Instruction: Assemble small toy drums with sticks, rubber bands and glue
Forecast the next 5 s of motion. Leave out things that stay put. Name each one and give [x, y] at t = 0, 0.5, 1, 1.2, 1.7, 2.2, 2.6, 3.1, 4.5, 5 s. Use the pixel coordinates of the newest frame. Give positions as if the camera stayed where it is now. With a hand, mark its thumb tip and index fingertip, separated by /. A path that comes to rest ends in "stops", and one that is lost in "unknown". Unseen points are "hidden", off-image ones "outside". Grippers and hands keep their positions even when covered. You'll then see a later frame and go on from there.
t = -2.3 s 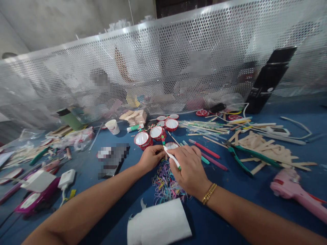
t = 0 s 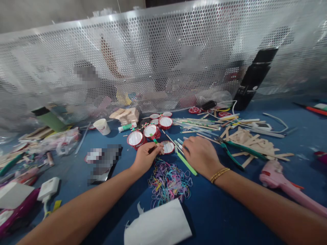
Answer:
white marker with green end: [180, 148] [187, 152] stops
purple marker: [213, 160] [213, 160] [213, 160] [213, 160] [213, 160] [207, 154] [204, 150] [197, 146] [192, 146] [195, 151]
red marker: [203, 146] [203, 146] [203, 146] [203, 146] [203, 146] [203, 146] [203, 146] [203, 146] [193, 142] [190, 141]
thin white stick: [172, 141] [169, 136] [186, 131] hidden hidden hidden hidden hidden hidden hidden
right hand: [183, 146]/[185, 149] [170, 137]/[173, 133] [190, 127]/[192, 125] [184, 144]/[187, 143] [180, 154]/[177, 147] [181, 151]/[183, 145] [215, 158]/[220, 159] [202, 151]/[206, 152] [198, 144]/[196, 146] [194, 143]/[191, 146]

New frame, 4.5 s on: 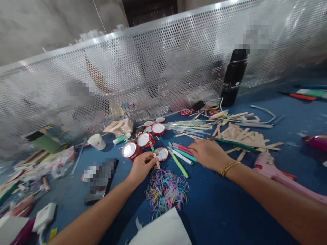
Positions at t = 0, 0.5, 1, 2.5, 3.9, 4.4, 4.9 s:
left hand: [159, 158]/[159, 159] [160, 158]/[159, 159] [160, 158]/[160, 160] [157, 155]/[155, 162] stops
right hand: [191, 147]/[191, 150] [188, 147]/[186, 150] [180, 144]/[184, 147] [160, 213]/[179, 218] unknown

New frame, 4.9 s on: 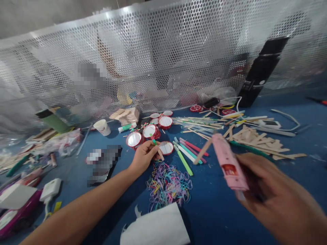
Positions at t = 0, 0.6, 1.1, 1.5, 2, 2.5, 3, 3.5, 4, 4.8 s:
craft stick with green and red stripes: [158, 148] [158, 145] [163, 152] [160, 151] [161, 159] [160, 152] [163, 154] [168, 157] [162, 156] [162, 156]
pink hot glue gun: hidden [203, 153] [199, 159] [220, 148] hidden [205, 159] [194, 155] [200, 154] [200, 156] [185, 166]
plain wooden craft stick: hidden [181, 151] [172, 154] [171, 157] [184, 152] hidden hidden hidden hidden hidden
left hand: [161, 146]/[161, 146] [164, 147]/[165, 147] [176, 159]/[172, 161] [174, 160]/[168, 165] [174, 166]/[178, 165] [163, 148]/[169, 148] [169, 153]/[172, 153] [161, 145]/[163, 144] [157, 141]/[159, 141] [158, 144]/[160, 144]

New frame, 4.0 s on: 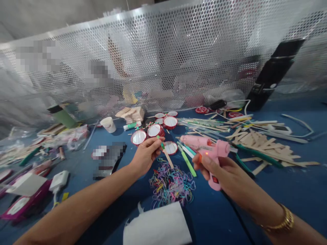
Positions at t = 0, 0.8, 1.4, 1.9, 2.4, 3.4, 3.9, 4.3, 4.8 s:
pink hot glue gun: [208, 153] [200, 161] stops
right hand: [200, 154]/[195, 168] [192, 163]/[196, 184] [192, 163]/[197, 184] [191, 162]/[198, 183] [190, 164]/[197, 182] [190, 164]/[198, 182] [191, 164]/[199, 182] [191, 162]/[200, 183] [192, 162]/[201, 184]

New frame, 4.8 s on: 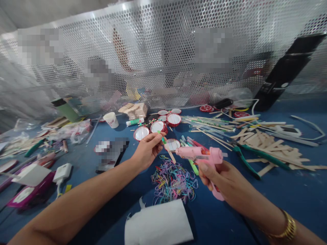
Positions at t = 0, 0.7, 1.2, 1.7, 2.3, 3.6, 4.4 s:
craft stick with green and red stripes: [168, 149] [168, 148] [167, 148] [166, 147] [165, 145] [164, 143] [163, 142]
left hand: [163, 135]/[163, 135] [162, 134]/[163, 134] [162, 134]/[162, 134] [161, 132]/[161, 133] [161, 132]/[161, 132] [158, 131]/[159, 130] [158, 130]/[158, 130]
right hand: [197, 160]/[205, 182] [195, 163]/[199, 178] [196, 160]/[204, 180] [196, 161]/[204, 180] [195, 164]/[207, 184] [195, 163]/[209, 185] [194, 166]/[209, 187]

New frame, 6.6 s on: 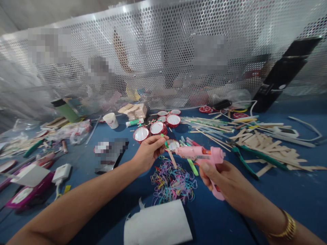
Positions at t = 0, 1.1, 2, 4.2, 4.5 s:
pink hot glue gun: [206, 158] [204, 160] [203, 161] [272, 195] [279, 198]
left hand: [167, 139]/[167, 139] [163, 135]/[163, 135] [162, 134]/[162, 134] [164, 135]/[164, 135] [166, 137]/[165, 136]
right hand: [198, 160]/[208, 183] [196, 162]/[204, 181] [195, 164]/[208, 187] [291, 210]/[282, 189] [301, 216]/[289, 194]

